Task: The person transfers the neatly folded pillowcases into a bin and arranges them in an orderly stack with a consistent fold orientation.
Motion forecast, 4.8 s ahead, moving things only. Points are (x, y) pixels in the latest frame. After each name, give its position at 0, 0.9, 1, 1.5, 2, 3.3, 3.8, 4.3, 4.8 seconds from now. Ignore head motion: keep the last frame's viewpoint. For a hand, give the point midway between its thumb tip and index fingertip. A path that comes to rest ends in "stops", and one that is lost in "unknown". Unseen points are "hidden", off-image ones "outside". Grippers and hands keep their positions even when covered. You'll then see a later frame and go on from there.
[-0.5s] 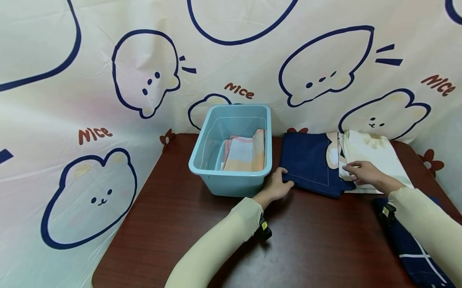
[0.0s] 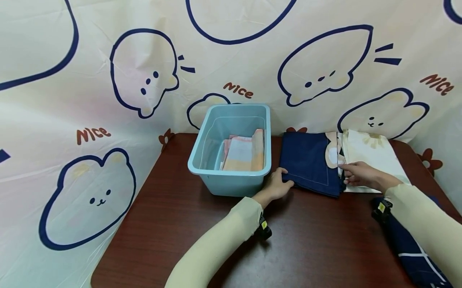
navy pillowcase with peach and white print: (312, 162) (309, 161) (309, 161) (310, 165) (315, 175) (324, 189) stops
right hand: (335, 168) (320, 162) (322, 161) (323, 161) (330, 166) (339, 181) (339, 180) (339, 179) (336, 182)

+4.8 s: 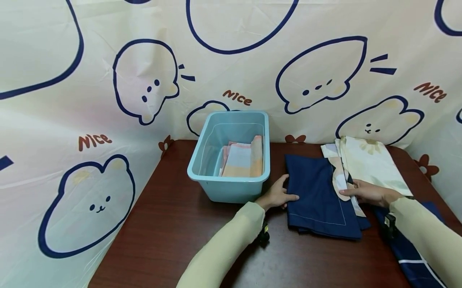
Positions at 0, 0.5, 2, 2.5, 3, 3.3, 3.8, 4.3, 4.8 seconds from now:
navy pillowcase with peach and white print: (322, 195) (322, 196) (324, 194) (329, 192) (332, 188) (335, 187) (340, 183) (338, 177) (331, 174)
left hand: (289, 185) (290, 185) (290, 185) (294, 183) (298, 179) (300, 178) (303, 174) (299, 167) (292, 162)
right hand: (334, 187) (334, 190) (337, 186) (344, 183) (349, 180) (350, 178) (355, 171) (353, 168) (351, 163)

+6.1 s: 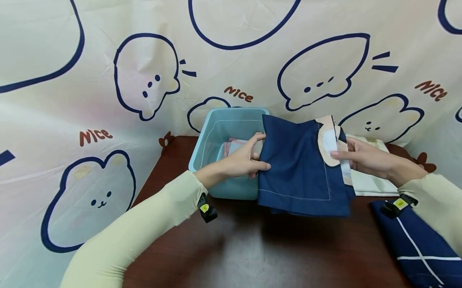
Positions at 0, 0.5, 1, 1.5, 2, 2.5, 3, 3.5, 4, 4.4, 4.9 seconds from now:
navy pillowcase with peach and white print: (304, 166) (291, 159) (283, 156) (275, 153) (266, 150) (256, 149) (249, 145) (240, 142) (234, 140) (232, 139) (230, 142)
left hand: (264, 148) (253, 143) (245, 138) (238, 136) (229, 134) (220, 132) (213, 128) (206, 126) (201, 123) (200, 121) (201, 126)
right hand: (326, 152) (315, 146) (311, 144) (305, 141) (292, 138) (279, 137) (268, 131) (260, 128) (255, 123) stops

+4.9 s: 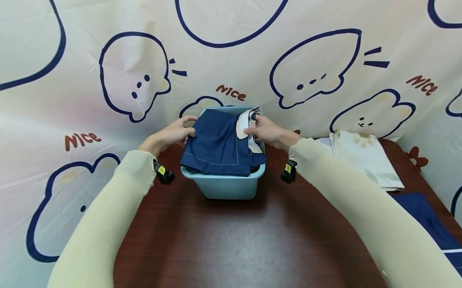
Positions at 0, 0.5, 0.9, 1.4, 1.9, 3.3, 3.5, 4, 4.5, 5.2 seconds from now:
navy pillowcase with peach and white print: (223, 142) (222, 141) (224, 143) (225, 143) (224, 147) (230, 162) stops
left hand: (192, 127) (194, 127) (196, 129) (196, 131) (197, 132) (203, 133) (205, 134) (214, 137) (224, 140) (241, 147)
right hand: (244, 122) (241, 123) (241, 124) (242, 124) (245, 121) (242, 129) (244, 128) (253, 129) (263, 135) (277, 139)

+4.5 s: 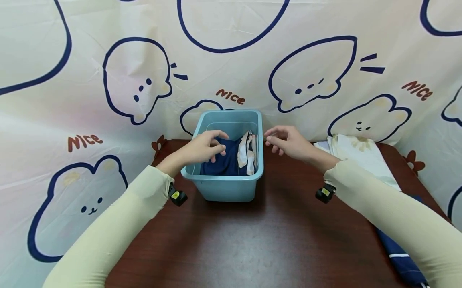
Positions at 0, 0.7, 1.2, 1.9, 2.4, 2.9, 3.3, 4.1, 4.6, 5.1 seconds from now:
left hand: (223, 142) (240, 149) (246, 150) (259, 156) (265, 159) (276, 161) (289, 169) (301, 183) (295, 185) (297, 189)
right hand: (261, 137) (275, 142) (280, 145) (290, 145) (297, 145) (304, 147) (311, 150) (325, 158) (333, 166) (338, 172)

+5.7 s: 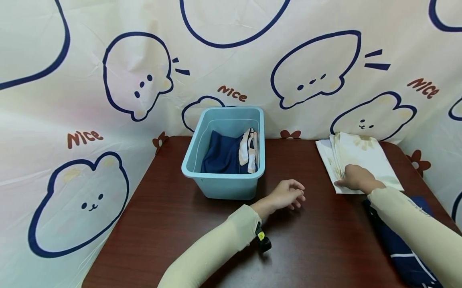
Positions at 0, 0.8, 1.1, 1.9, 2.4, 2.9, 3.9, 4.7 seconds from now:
cream floral pillowcase: (359, 161) (352, 162) (343, 163) (330, 169) (330, 169) (330, 169) (326, 171) (325, 173)
left hand: (299, 190) (295, 186) (295, 185) (292, 182) (296, 177) (297, 173) (289, 170) (296, 173)
right hand: (337, 183) (335, 179) (326, 182) (307, 180) (336, 161) (355, 164) (339, 171) (337, 175)

